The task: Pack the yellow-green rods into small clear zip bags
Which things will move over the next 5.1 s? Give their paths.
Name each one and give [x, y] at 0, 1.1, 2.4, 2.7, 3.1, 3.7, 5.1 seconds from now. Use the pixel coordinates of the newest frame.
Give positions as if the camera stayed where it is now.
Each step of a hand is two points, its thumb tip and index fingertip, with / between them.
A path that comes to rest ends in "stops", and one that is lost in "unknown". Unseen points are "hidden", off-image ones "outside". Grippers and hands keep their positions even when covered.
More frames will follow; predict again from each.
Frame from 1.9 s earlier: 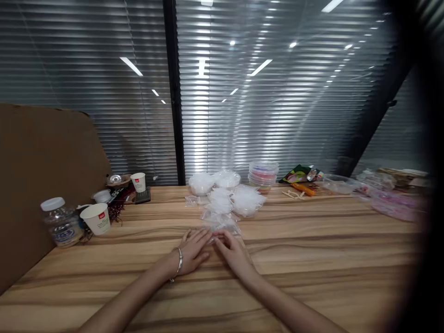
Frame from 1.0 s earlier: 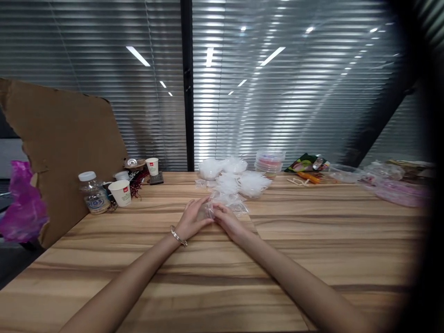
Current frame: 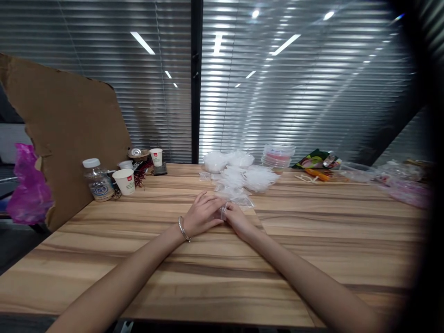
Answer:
small clear zip bag: [223, 213] [217, 205] [212, 203] [212, 210] [213, 209] stops
yellow-green rod: hidden [357, 233] hidden [240, 227] [221, 216] [220, 209] [220, 204]
left hand: [223, 222]/[227, 203] [220, 212]/[221, 199] [216, 208]/[214, 194] [218, 213]/[217, 201] [219, 212]/[219, 201] [219, 211]/[221, 207] [216, 206]/[218, 203]

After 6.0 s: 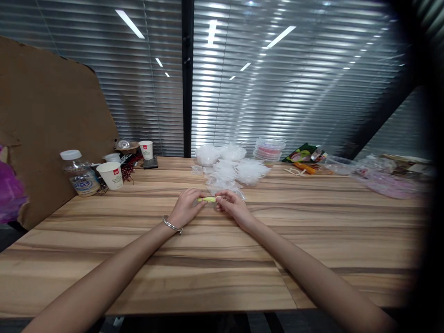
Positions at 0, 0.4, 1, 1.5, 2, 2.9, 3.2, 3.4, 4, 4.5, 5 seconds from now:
right hand: [219, 199]/[218, 196] [216, 203]/[216, 199] [219, 204]/[216, 200] [220, 206]/[216, 201] [220, 208]/[220, 207] [221, 207]/[218, 207] [221, 208]/[215, 204] [220, 208]/[214, 205] [221, 206]/[215, 206] [220, 206]/[214, 206] [220, 207]/[217, 208]

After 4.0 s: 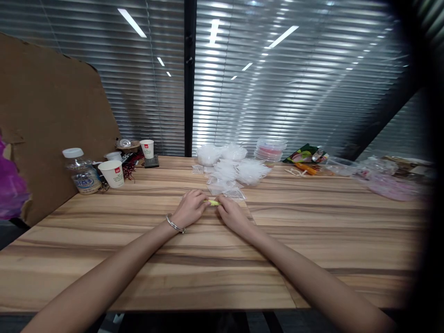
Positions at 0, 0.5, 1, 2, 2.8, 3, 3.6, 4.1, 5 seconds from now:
small clear zip bag: [208, 203] [208, 203] [208, 204] [203, 200] [202, 202] [202, 202] [200, 200] stops
left hand: [210, 202]/[210, 203] [209, 202]/[209, 202] [210, 203]/[209, 205] [209, 209]/[206, 192] [205, 205]/[205, 196] [208, 205]/[205, 197] [198, 201]/[201, 199] [200, 204]/[204, 190] [204, 203]/[206, 188]
right hand: [221, 205]/[216, 206] [220, 205]/[214, 205] [220, 207]/[218, 208] [221, 206]/[214, 199] [220, 198]/[221, 197] [221, 198]/[223, 198] [219, 200]/[218, 198] [217, 202]/[215, 200] [216, 205]/[213, 201]

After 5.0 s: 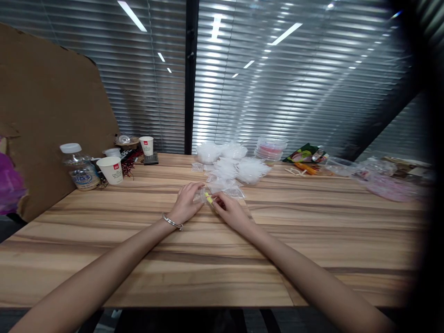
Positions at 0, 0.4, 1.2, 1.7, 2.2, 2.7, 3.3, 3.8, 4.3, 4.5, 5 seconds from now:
right hand: [215, 203]/[212, 199] [216, 203]/[211, 198] [218, 200]/[215, 195] [217, 200]/[218, 195] [220, 197]/[218, 191] [224, 193]/[222, 195] [221, 199]/[219, 191] [220, 201]/[217, 193] [219, 204]/[215, 193] [217, 205]/[212, 195] [217, 207]/[210, 195]

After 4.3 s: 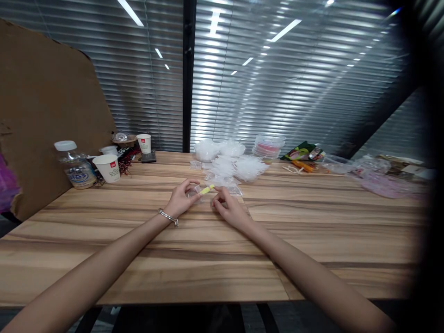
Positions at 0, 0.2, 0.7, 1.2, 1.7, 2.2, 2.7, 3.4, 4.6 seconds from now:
small clear zip bag: [198, 191] [198, 193] [197, 193] [197, 192] [196, 192] [196, 192] [198, 192] [200, 198] [200, 202]
yellow-green rod: [206, 190] [205, 192] [204, 192] [203, 191] [203, 191] [202, 192] [200, 194] [197, 198] [195, 201]
left hand: [204, 194]/[200, 184] [204, 195]/[201, 184] [204, 192]/[199, 183] [203, 191]/[198, 182] [203, 191]/[198, 182] [203, 192]/[198, 182] [203, 190]/[200, 182] [200, 186]/[206, 186] [200, 186]/[210, 193]
right hand: [217, 201]/[213, 190] [215, 203]/[210, 192] [215, 204]/[208, 193] [214, 205]/[208, 194] [214, 205]/[207, 193] [214, 206]/[206, 193] [214, 206]/[205, 191] [213, 206]/[206, 188] [210, 210]/[203, 190]

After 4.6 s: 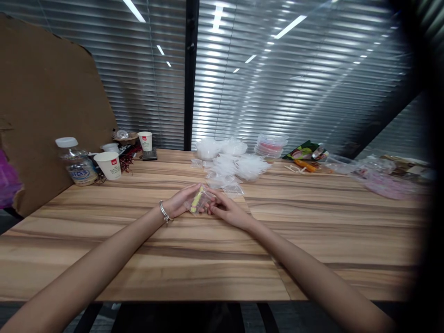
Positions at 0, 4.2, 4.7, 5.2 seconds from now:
small clear zip bag: [201, 201] [173, 177] stops
yellow-green rod: [196, 200] [170, 176] stops
left hand: [201, 184]/[211, 191] [165, 167]/[176, 166] stops
right hand: [211, 208]/[205, 188] outside/[55, 325] outside [93, 286]/[83, 291]

